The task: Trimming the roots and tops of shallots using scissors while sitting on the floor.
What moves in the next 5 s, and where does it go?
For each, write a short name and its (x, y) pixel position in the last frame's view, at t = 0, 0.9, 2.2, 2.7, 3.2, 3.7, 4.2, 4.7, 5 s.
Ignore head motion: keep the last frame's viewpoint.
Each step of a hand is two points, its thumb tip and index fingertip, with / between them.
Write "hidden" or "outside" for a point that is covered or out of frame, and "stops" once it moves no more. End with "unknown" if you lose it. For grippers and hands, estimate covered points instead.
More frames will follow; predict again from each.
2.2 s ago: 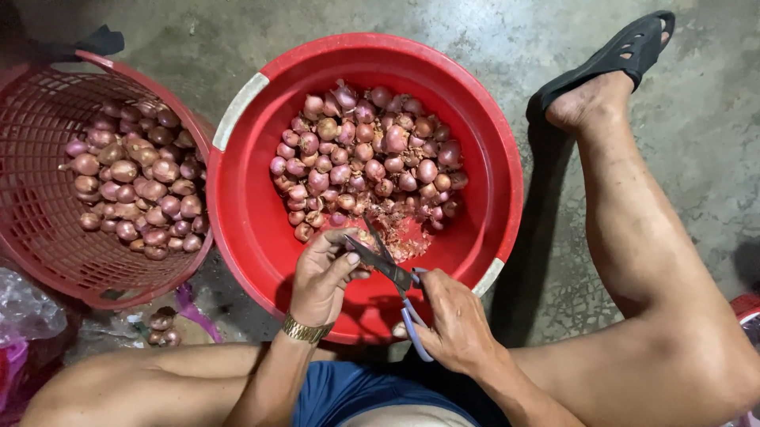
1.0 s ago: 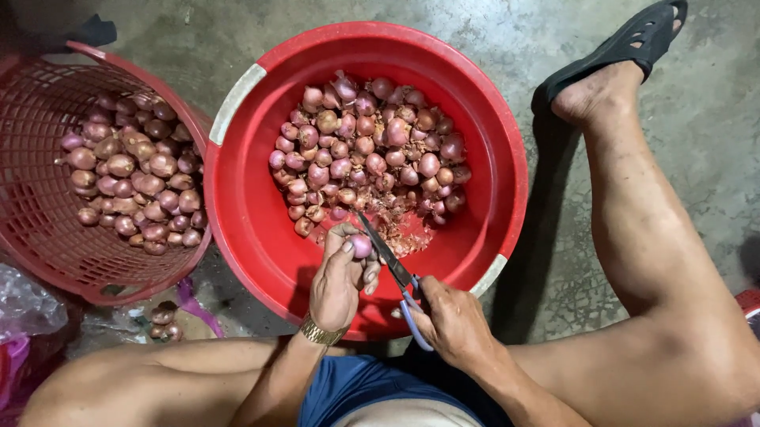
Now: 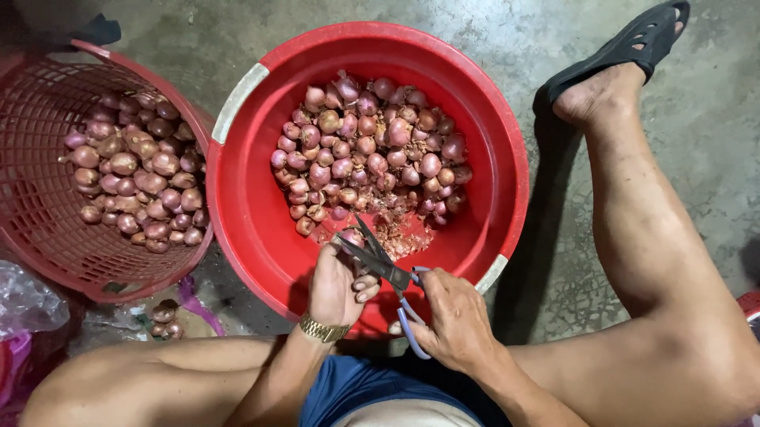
pinkish-brown shallot: hidden hidden (354, 206) (338, 255) (335, 252) (350, 258) (347, 251) stops
left hand: (337, 242)/(355, 243) (337, 239)/(353, 261) (351, 217)/(353, 186) (358, 268)/(354, 233) (354, 269)/(350, 224) (361, 268)/(358, 265) (354, 265)/(359, 244) (356, 264)/(352, 256) (352, 264)/(352, 237)
right hand: (402, 315)/(416, 276) (400, 307)/(421, 279) (405, 306)/(423, 302) (396, 318)/(419, 265) (396, 326)/(418, 270) (404, 311)/(423, 291) (395, 326)/(420, 285) (403, 316)/(427, 309) (408, 314)/(425, 304)

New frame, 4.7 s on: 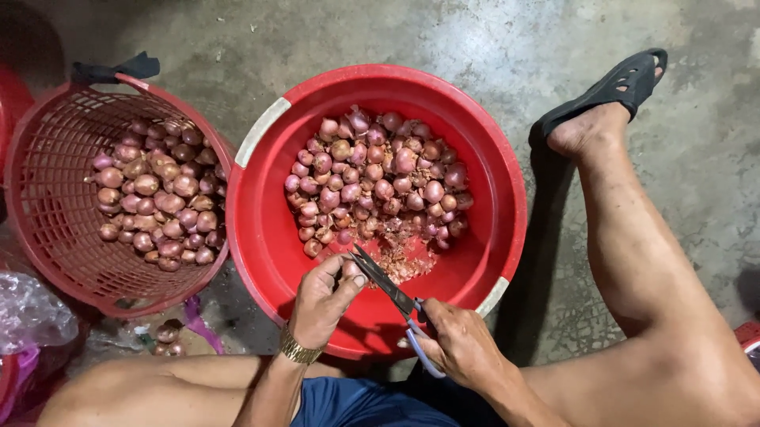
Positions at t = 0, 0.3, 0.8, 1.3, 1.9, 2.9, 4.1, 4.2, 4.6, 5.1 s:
purple-handled scissors: (404, 304) (409, 299) (404, 303) (407, 303) (407, 299) (407, 298) (415, 296) (419, 296) (409, 292) (421, 301)
pinkish-brown shallot: (351, 270) (348, 267) (350, 272) (350, 271) (352, 260) (357, 258) (381, 272) (368, 261) stops
left hand: (362, 282)/(359, 274) (358, 282)/(358, 257) (361, 284)/(362, 274) (360, 284)/(360, 266) (356, 273)/(345, 245) (365, 279)/(353, 241) (373, 281)/(369, 258) (365, 275)/(358, 248) (375, 284)/(362, 251) (370, 278)/(358, 243)
right hand: (407, 334)/(430, 328) (412, 331)/(428, 323) (408, 338)/(427, 318) (408, 331)/(429, 328) (406, 332)/(425, 324) (408, 334)/(427, 315) (412, 326)/(425, 318) (408, 334)/(426, 312) (401, 339)/(424, 294) (412, 338)/(429, 320)

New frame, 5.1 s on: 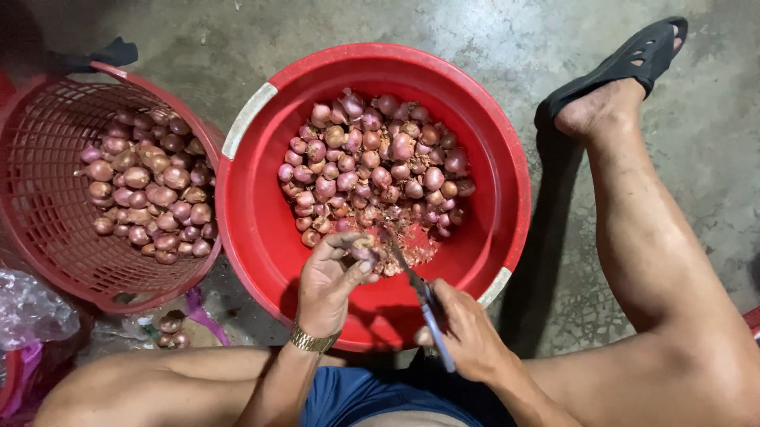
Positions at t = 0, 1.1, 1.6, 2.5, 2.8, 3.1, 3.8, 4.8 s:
purple-handled scissors: (422, 292) (417, 288) (450, 259) (473, 253) (473, 251) (461, 255) (412, 292) (399, 283)
pinkish-brown shallot: (366, 254) (380, 270) (392, 269) (359, 258) (206, 222) hidden hidden hidden
small purple shallot: (344, 225) (344, 225) (344, 225) (344, 225) (344, 225) (343, 219) (354, 247) (359, 253)
left hand: (368, 270)/(355, 234) (384, 284)/(371, 258) (390, 291)/(384, 254) (349, 260)/(366, 245) (204, 228)/(237, 202) (353, 241)/(354, 220) (362, 257)/(360, 219) (362, 276)/(357, 241)
right hand: (412, 331)/(430, 311) (405, 342)/(429, 307) (418, 306)/(429, 292) (435, 292)/(440, 278) (437, 291)/(440, 275) (432, 298)/(433, 282) (409, 326)/(415, 325) (402, 331)/(424, 277)

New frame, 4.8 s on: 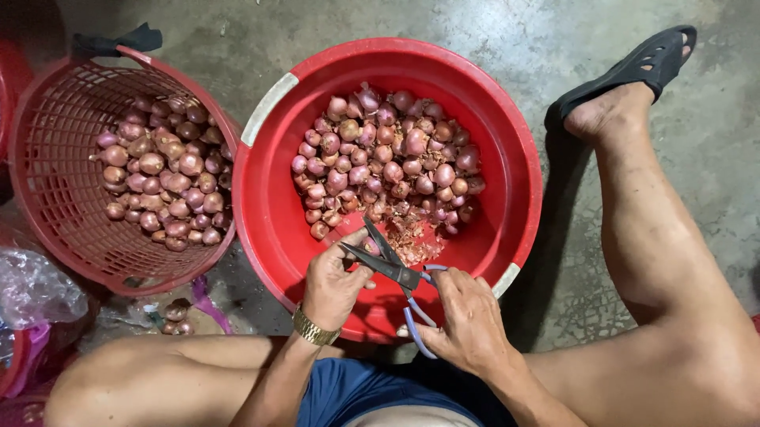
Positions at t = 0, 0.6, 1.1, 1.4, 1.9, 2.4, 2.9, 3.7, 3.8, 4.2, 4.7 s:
purple-handled scissors: (407, 278) (424, 274) (414, 277) (421, 280) (429, 277) (430, 275) (423, 281) (409, 274) (410, 276) (414, 282) (410, 285)
left hand: (370, 270)/(366, 234) (376, 263)/(369, 224) (381, 268)/(373, 234) (364, 249)/(370, 236) (304, 209)/(301, 190) (376, 221)/(370, 220) (369, 250)/(370, 220) (382, 266)/(362, 240) (386, 267)/(365, 245) (369, 253)/(355, 226) (380, 261)/(369, 248)
right hand: (408, 325)/(432, 273) (418, 308)/(430, 299) (407, 324)/(427, 295) (417, 310)/(423, 313) (419, 305)/(425, 307) (420, 307)/(428, 306) (415, 319)/(426, 312) (400, 326)/(423, 280) (404, 322)/(423, 289) (408, 317)/(428, 309) (407, 315)/(427, 313)

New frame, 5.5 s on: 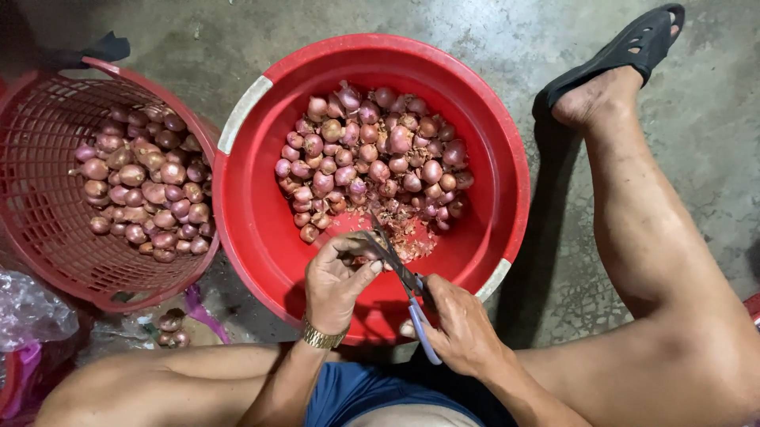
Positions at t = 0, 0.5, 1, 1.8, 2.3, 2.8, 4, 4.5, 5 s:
reddish-tan shallot: (363, 255) (368, 249) (360, 254) (360, 252) (364, 254) (356, 241) (352, 245) (352, 259) (350, 257)
left hand: (378, 271)/(362, 245) (361, 260)/(356, 237) (374, 271)/(364, 233) (363, 270)/(356, 236) (365, 267)/(357, 244) (359, 261)/(346, 229) (352, 254)/(350, 232) (325, 242)/(352, 252) (328, 238)/(352, 253)
right hand: (400, 325)/(431, 306) (405, 320)/(426, 314) (401, 326)/(426, 274) (412, 324)/(430, 290) (413, 319)/(434, 301) (414, 318)/(431, 297) (412, 318)/(423, 287) (399, 328)/(421, 272) (404, 324)/(428, 308)

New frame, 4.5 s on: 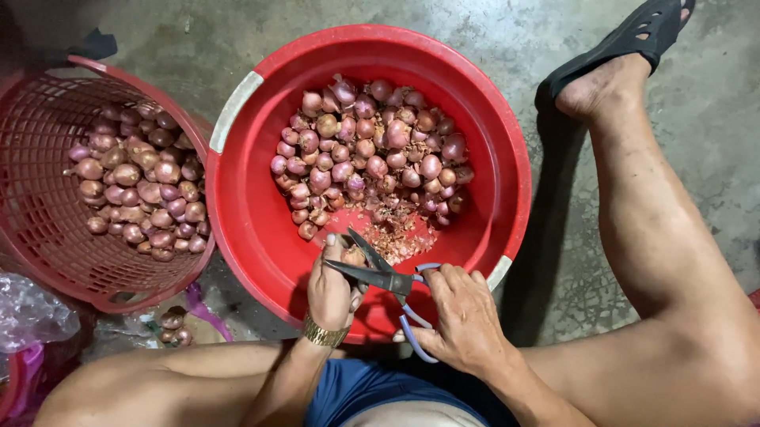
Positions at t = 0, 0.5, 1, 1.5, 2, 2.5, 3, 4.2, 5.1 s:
purple-handled scissors: (399, 283) (401, 284) (398, 292) (406, 290) (410, 286) (424, 274) (423, 271) (428, 269) (407, 278)
reddish-tan shallot: (353, 257) (350, 256) (351, 267) (350, 269) (351, 250) (192, 217) hidden hidden hidden
left hand: (325, 240)/(353, 250) (328, 237)/(353, 252) (324, 240)/(352, 263) (322, 239)/(355, 260) (333, 235)/(352, 249) (203, 212)/(217, 206) (324, 231)/(326, 214) (400, 238)/(391, 224) (337, 238)/(346, 215)
right hand: (401, 326)/(423, 270) (406, 323)/(431, 306) (402, 338)/(424, 308) (411, 321)/(428, 316) (410, 314)/(426, 312) (413, 306)/(428, 303) (415, 305)/(428, 302) (421, 305)/(432, 300) (397, 336)/(422, 288)

